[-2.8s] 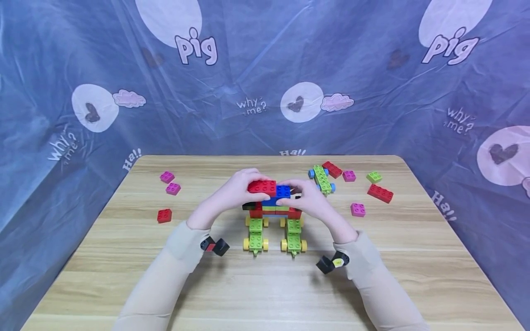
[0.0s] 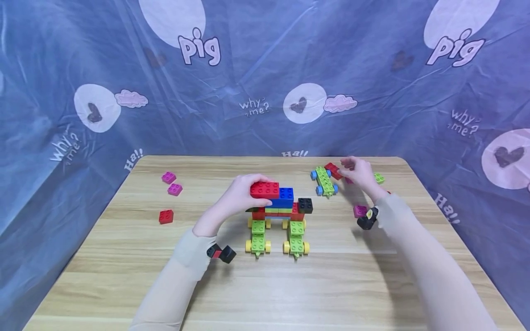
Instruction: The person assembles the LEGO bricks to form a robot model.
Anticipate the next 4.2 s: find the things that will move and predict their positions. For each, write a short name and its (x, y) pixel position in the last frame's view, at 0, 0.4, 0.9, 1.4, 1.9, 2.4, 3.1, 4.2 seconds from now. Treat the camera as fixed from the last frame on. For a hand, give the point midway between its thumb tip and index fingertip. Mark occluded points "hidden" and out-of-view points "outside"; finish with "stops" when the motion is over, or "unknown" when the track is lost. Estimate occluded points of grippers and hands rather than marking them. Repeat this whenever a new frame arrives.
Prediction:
red 2x4 brick: (334, 170) (334, 170) (334, 170) (333, 169) (334, 167) (337, 160) (319, 159) (294, 185)
right hand: (347, 166) (345, 168) (344, 171) (341, 172) (342, 170) (346, 161) (327, 160) (301, 186)

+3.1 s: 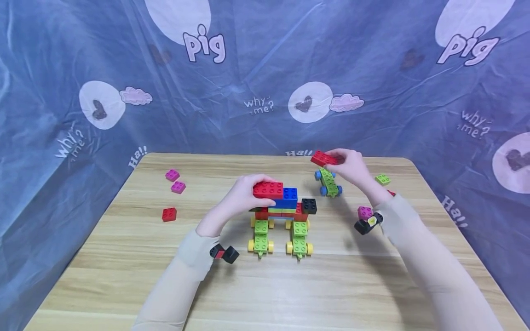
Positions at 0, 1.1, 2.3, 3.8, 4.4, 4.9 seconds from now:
red 2x4 brick: (325, 160) (299, 187) stops
right hand: (332, 161) (305, 187) (304, 190) (291, 190) stops

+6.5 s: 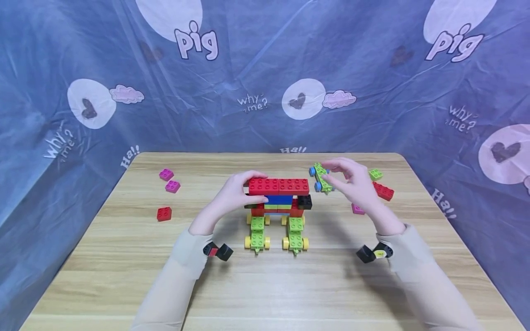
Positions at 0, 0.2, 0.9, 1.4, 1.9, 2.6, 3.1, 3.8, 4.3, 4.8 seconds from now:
red 2x4 brick: (383, 191) (383, 191) (383, 191) (381, 191) (380, 188) (380, 189) (376, 182) (329, 161) (294, 166) (282, 177)
right hand: (329, 170) (353, 169) (388, 178) (390, 184) (386, 189) (387, 190) (383, 183) (333, 160) (297, 164) (283, 177)

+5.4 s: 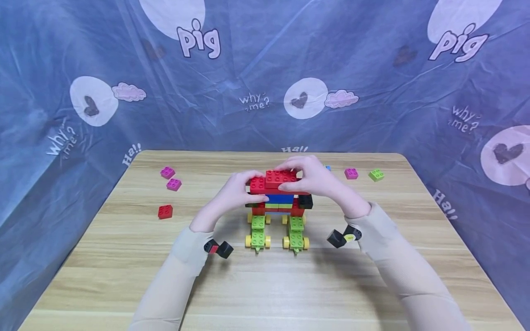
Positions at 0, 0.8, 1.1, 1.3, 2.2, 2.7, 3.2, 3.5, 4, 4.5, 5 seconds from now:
left hand: (273, 189) (273, 189) (273, 189) (273, 189) (273, 189) (273, 189) (272, 189) (272, 189) (273, 190) (259, 184) (226, 173)

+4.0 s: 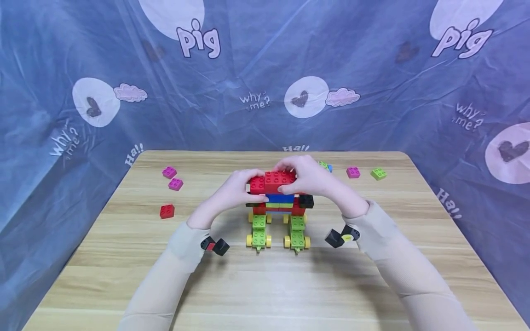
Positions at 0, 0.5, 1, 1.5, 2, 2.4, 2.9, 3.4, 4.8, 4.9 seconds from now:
pink 2x2 brick: (176, 184) (176, 184) (176, 184) (176, 184) (176, 184) (176, 184) (176, 184) (176, 184) (223, 167) (227, 167)
left hand: (273, 189) (259, 184) (226, 173) (196, 167) (186, 174) (185, 180) (182, 184) (182, 185) (227, 168) (232, 168)

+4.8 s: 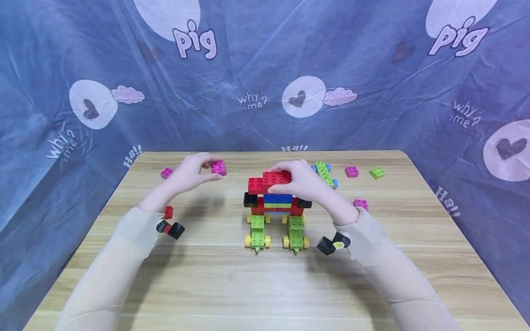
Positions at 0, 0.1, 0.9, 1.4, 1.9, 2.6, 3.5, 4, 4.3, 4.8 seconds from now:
pink 2x2 brick: (218, 167) (222, 167) (241, 176) (245, 180) stops
left hand: (225, 168) (229, 168) (251, 178) (252, 181) (254, 181) stops

